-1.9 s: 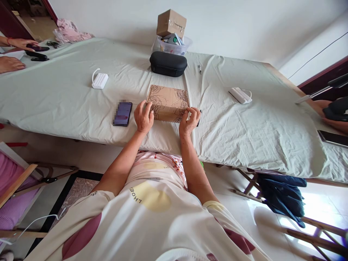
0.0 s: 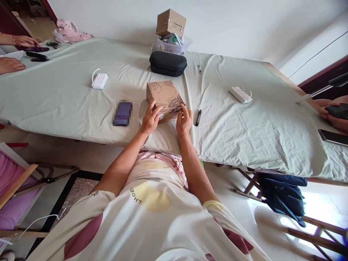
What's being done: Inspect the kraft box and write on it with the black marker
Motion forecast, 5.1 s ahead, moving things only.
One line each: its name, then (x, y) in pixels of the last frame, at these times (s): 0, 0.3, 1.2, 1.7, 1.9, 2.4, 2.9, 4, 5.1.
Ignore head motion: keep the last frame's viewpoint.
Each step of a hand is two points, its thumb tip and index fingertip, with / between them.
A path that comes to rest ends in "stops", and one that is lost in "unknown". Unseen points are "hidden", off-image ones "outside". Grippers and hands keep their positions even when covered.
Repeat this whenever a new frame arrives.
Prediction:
left hand: (159, 114)/(162, 107) (158, 113)/(160, 106) (160, 119)/(152, 107) (159, 118)/(148, 106) (158, 117)/(149, 107) (155, 113)/(151, 107) (152, 112)/(152, 105) (151, 114)/(154, 117) (155, 114)/(156, 110)
right hand: (181, 110)/(180, 104) (182, 110)/(184, 104) (169, 119)/(176, 117) (170, 116)/(175, 115) (174, 116)/(174, 114) (180, 116)/(177, 114) (181, 115)/(178, 115) (180, 116)/(179, 114) (162, 115)/(164, 104)

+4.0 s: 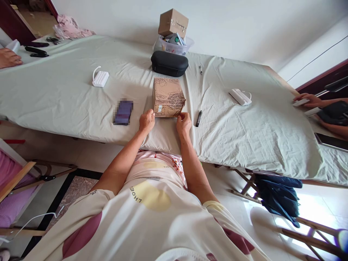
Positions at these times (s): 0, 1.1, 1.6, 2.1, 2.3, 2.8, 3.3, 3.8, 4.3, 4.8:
black marker: (198, 118) (198, 118) (198, 118) (198, 118) (198, 118) (198, 118) (197, 118) (193, 115) (202, 104) (195, 105)
left hand: (152, 114)/(154, 117) (156, 114)/(156, 110) (159, 111)/(155, 101) (157, 113)/(155, 100) (156, 116)/(155, 101) (157, 117)/(155, 101) (156, 118)/(154, 101) (159, 114)/(154, 101) (159, 106)/(160, 97) (163, 108)/(160, 97)
right hand: (180, 117)/(179, 114) (162, 115)/(165, 104) (177, 112)/(186, 101) (177, 112)/(182, 106) (180, 111)/(182, 106) (187, 117)/(189, 111) (193, 121)/(193, 115) (191, 118)/(190, 113) (199, 113)/(207, 104) (193, 110)/(196, 103)

